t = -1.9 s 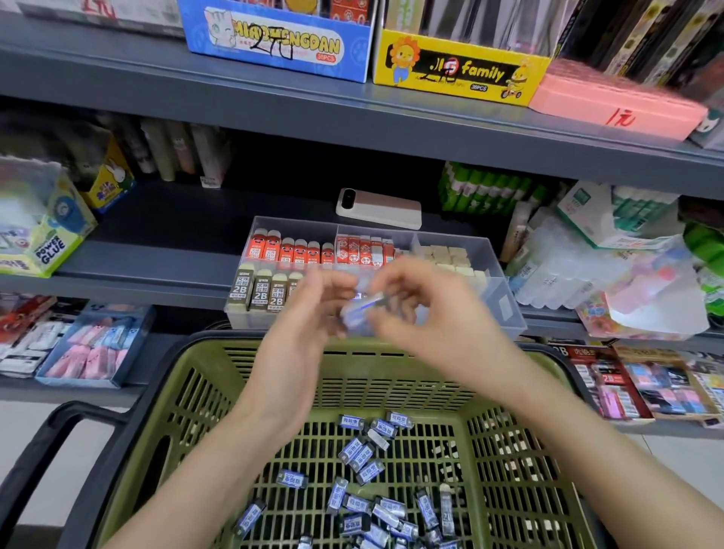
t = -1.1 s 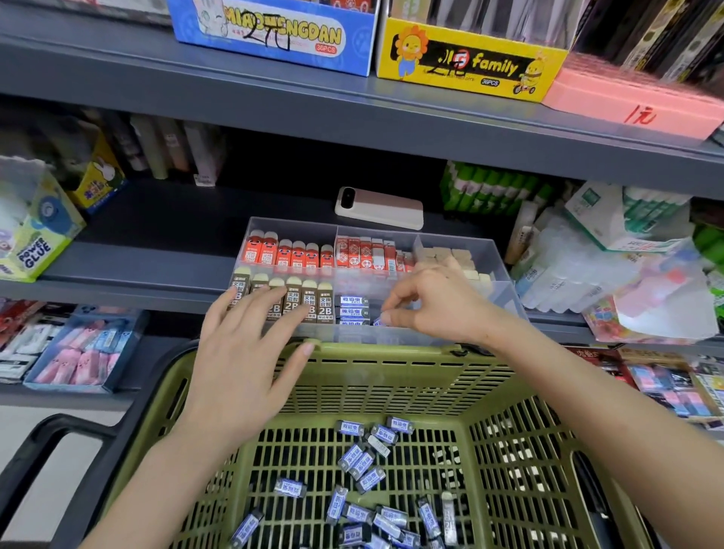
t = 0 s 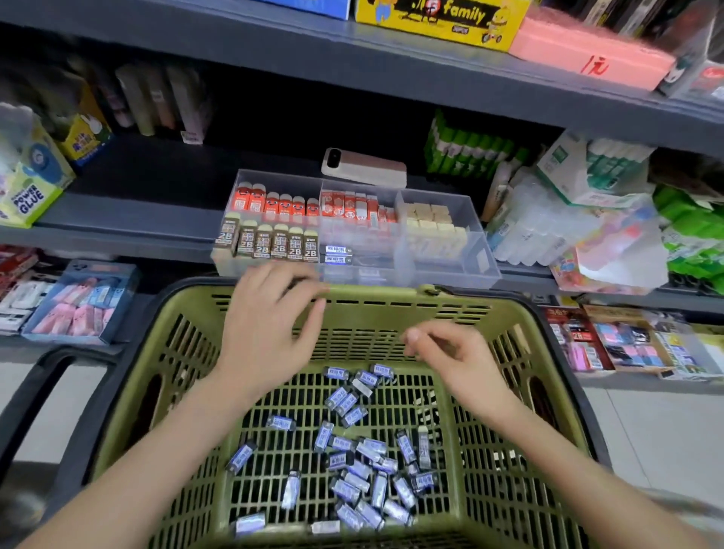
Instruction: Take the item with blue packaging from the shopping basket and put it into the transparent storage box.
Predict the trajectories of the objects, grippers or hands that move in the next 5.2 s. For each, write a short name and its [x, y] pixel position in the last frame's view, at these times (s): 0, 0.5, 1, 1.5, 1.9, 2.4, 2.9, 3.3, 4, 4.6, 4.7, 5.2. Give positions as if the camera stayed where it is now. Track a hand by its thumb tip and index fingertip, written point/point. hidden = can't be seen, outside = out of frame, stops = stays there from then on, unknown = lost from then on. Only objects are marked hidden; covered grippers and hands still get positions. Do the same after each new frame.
blue-labelled eraser: [362, 387] [361, 387] [385, 391] [398, 267] [368, 254] [368, 265] hidden hidden [370, 263] [370, 263] [370, 263] hidden
small bunch of blue-labelled erasers: [345, 404] [346, 402] [349, 404] [334, 318] [277, 221] [281, 228] [281, 247] [290, 259] [283, 237] [296, 246] [301, 255] [319, 244]
blue-labelled eraser: hidden hidden hidden hidden hidden hidden [296, 257] [315, 248] [372, 242] [372, 255] [371, 256] hidden
left hand: [320, 296]/[323, 286] [367, 417]/[337, 381] [361, 409]/[340, 378] [349, 341]/[342, 298] [293, 230]/[272, 182] [297, 246]/[273, 199] [312, 258]/[273, 198] [303, 243]/[309, 220] [275, 237]/[282, 204] [295, 247]/[285, 212] [293, 248]/[284, 218] [295, 250]/[279, 224]
right hand: [405, 330]/[402, 352] [360, 393]/[367, 386] [390, 396]/[393, 401] [411, 272]/[420, 265] [386, 231]/[380, 237] [377, 250]/[385, 268] [282, 235]/[281, 242] [309, 235]/[297, 241] [367, 230]/[375, 227] [373, 241]/[383, 251] [375, 238]/[386, 256] [321, 240]/[320, 227]

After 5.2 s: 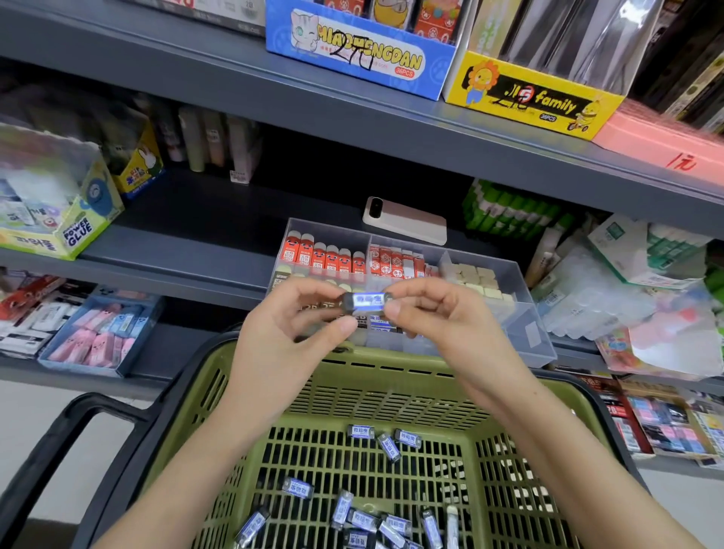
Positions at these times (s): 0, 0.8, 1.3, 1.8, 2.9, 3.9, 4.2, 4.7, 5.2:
small bunch of blue-labelled erasers: [365, 302] [397, 317] [408, 316] [408, 316] [408, 316] [408, 316] [408, 316] hidden hidden
handful of blue-labelled erasers: hidden hidden [304, 495] [318, 470] [341, 498] [369, 459] [372, 428] [374, 346] [315, 315]
blue-labelled eraser: hidden [414, 451] [411, 442] [397, 450] [394, 513] [417, 407] [416, 387] [446, 315] [382, 319]
left hand: [358, 323]/[344, 294] [334, 316]/[323, 291] [324, 480]/[335, 452] [326, 474]/[324, 468] [352, 522]/[350, 485] [401, 435]/[411, 417] [414, 414]/[412, 395] [395, 330]/[396, 313] [321, 289]/[335, 284]
right hand: [383, 311]/[382, 297] [402, 313]/[401, 336] [398, 444]/[407, 427] [384, 451]/[397, 433] [382, 531]/[395, 499] [407, 418]/[395, 419] [403, 400]/[398, 397] [431, 316]/[437, 303] [383, 308]/[399, 316]

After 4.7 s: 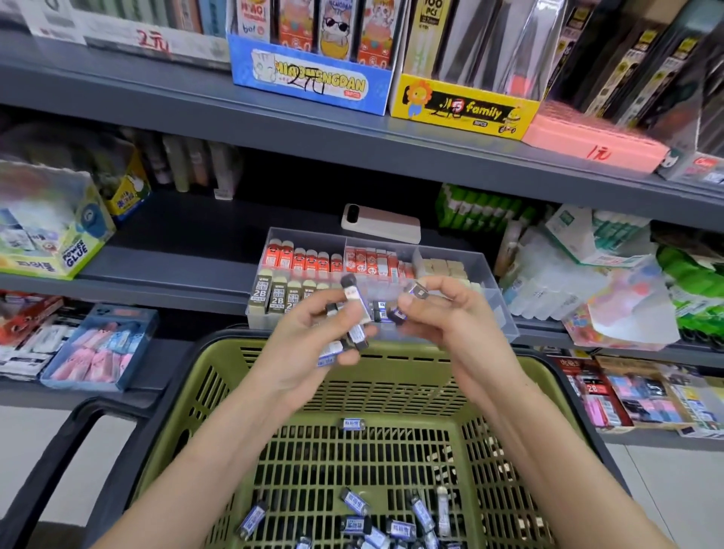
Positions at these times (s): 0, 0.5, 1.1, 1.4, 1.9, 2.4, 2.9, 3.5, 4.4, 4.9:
handful of blue-labelled erasers: [345, 331] [291, 307] [301, 316] [298, 323] [284, 323] [293, 330] [298, 340] [288, 331] [291, 334] [296, 337]
blue-labelled eraser: [407, 300] [359, 313] [357, 315] hidden hidden hidden hidden hidden hidden hidden
blue-labelled eraser: hidden [293, 275] [305, 284] [311, 280] [360, 307] hidden hidden hidden hidden hidden
blue-labelled eraser: hidden hidden hidden hidden [302, 297] [316, 310] [324, 315] [364, 294] [360, 294] [356, 294]
blue-labelled eraser: hidden hidden hidden hidden hidden hidden hidden [287, 320] [349, 291] [389, 315]
left hand: [360, 314]/[364, 302] [295, 284]/[307, 279] [308, 294]/[320, 284] [308, 290]/[325, 283] [286, 281]/[311, 273] [300, 282]/[326, 278] [311, 289]/[335, 292] [292, 283]/[313, 283] [281, 276]/[320, 291] [287, 279]/[327, 296]
right hand: [394, 302]/[400, 290] [360, 302]/[374, 309] [352, 270]/[367, 302] [321, 293]/[323, 283] [379, 305]/[373, 316] [305, 292]/[292, 284] [325, 310]/[318, 289] [374, 288]/[379, 288] [352, 296]/[351, 276] [401, 315]/[397, 326]

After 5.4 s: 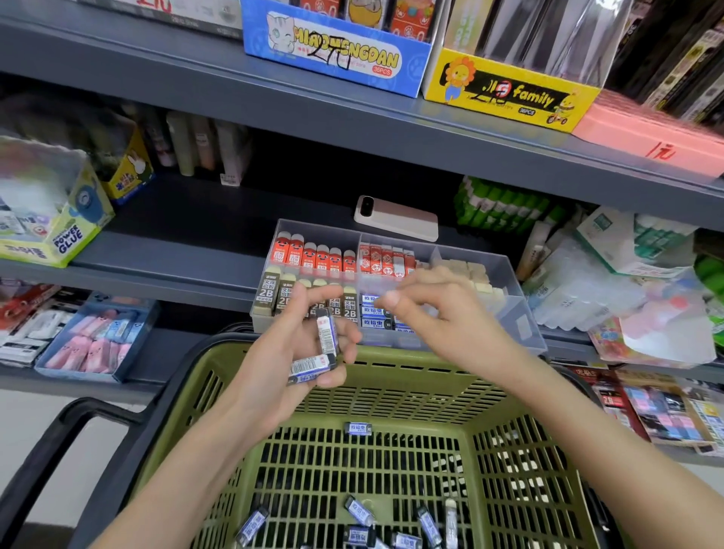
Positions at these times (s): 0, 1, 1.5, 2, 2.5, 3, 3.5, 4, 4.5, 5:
handful of blue-labelled erasers: [316, 355] [326, 334] [338, 337] [422, 294] [405, 310] stops
blue-labelled eraser: [327, 335] [401, 319] [405, 323] [410, 327] [410, 327] [410, 327] hidden hidden hidden hidden
handful of blue-labelled erasers: hidden hidden hidden hidden hidden hidden [357, 532] [359, 484] [356, 507] [330, 480]
left hand: [304, 284]/[349, 289] [342, 362]/[348, 295] [374, 348]/[349, 332] [371, 339]/[352, 313] [364, 333]/[349, 316] [367, 347]/[361, 340] outside/[380, 505] [370, 487]/[373, 477] [380, 471]/[386, 493] [354, 441]/[360, 461]
right hand: [379, 290]/[375, 307] [399, 322]/[398, 315] [362, 311]/[364, 333] [431, 288]/[434, 284] [416, 301]/[414, 307] [423, 393]/[417, 396] [422, 523]/[450, 488] [417, 513]/[416, 492] [394, 521]/[409, 504] [374, 523]/[391, 484]

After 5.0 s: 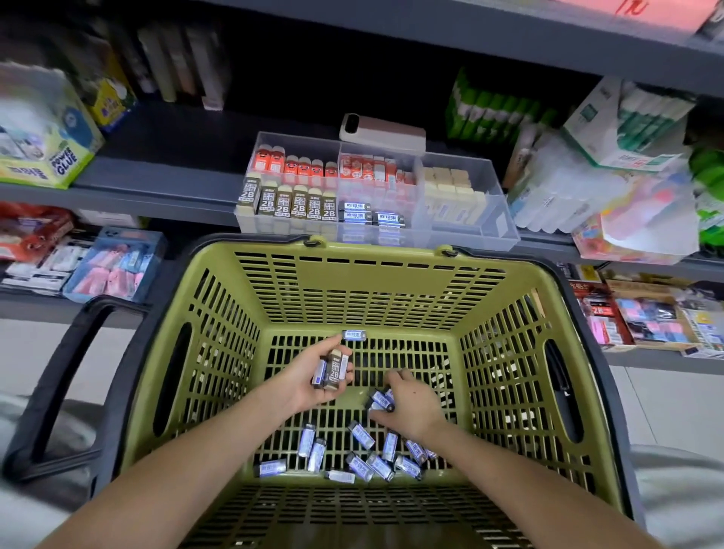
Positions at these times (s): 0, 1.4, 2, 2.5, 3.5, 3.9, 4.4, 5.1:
handful of blue-labelled erasers: [327, 371] [321, 216] [307, 214] [309, 228] [267, 198] [260, 199] [267, 203] [283, 226]
blue-labelled eraser: [382, 400] [400, 180] [386, 210] hidden hidden hidden hidden hidden
blue-labelled eraser: hidden hidden hidden hidden [270, 201] [358, 174] [356, 218] hidden
blue-labelled eraser: hidden hidden hidden hidden hidden [272, 181] [278, 182] [310, 199]
black 2B eraser: hidden hidden hidden hidden hidden [260, 197] [269, 196] [297, 211]
left hand: [346, 339]/[354, 357] [340, 185]/[350, 183] [300, 171]/[334, 184] [308, 171]/[344, 182] [243, 147]/[295, 163] [247, 153]/[280, 163] [274, 185]/[282, 161] [302, 195]/[319, 162]
right hand: [369, 409]/[385, 380] [416, 172]/[417, 168] [401, 187]/[409, 202] [314, 214]/[315, 221] [279, 197]/[284, 192] [371, 171]/[371, 162] [362, 208]/[369, 224] [302, 178]/[304, 206]

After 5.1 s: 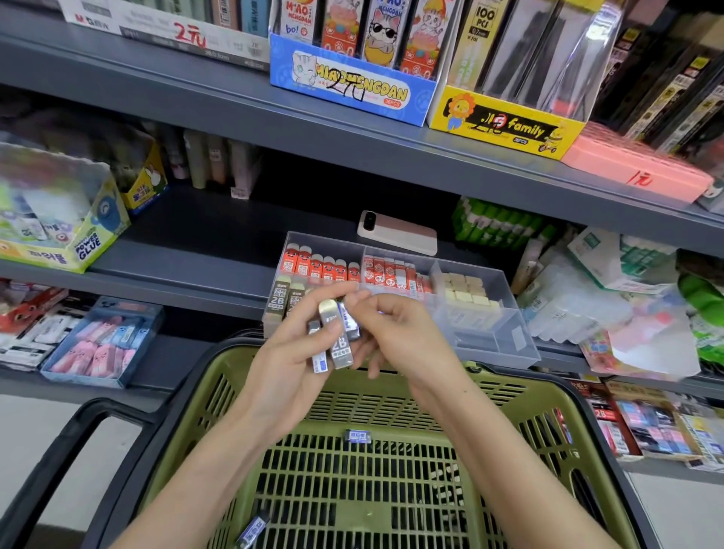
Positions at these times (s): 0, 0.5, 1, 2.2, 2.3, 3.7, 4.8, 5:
handful of blue-labelled erasers: [321, 349] [304, 335] [300, 318] [215, 298] [224, 298] [323, 324] [415, 337] [410, 334]
blue-labelled eraser: [348, 320] [402, 296] [378, 313] hidden hidden hidden hidden hidden
black 2B eraser: [336, 334] [324, 319] [328, 322] [298, 300] [297, 301] hidden hidden hidden
blue-labelled eraser: hidden hidden hidden [218, 292] [227, 292] [382, 301] stops
left hand: [344, 320]/[361, 285] [329, 306]/[341, 284] [330, 307]/[332, 284] [191, 266]/[206, 252] [202, 268]/[217, 258] [328, 317]/[341, 299] [377, 373]/[370, 335] [374, 372]/[371, 334]
right hand: [341, 297]/[340, 324] [410, 286]/[408, 274] [389, 311]/[391, 326] [290, 279]/[304, 305] [289, 275]/[303, 302] [391, 286]/[396, 308] [435, 328]/[422, 334] [416, 317]/[428, 336]

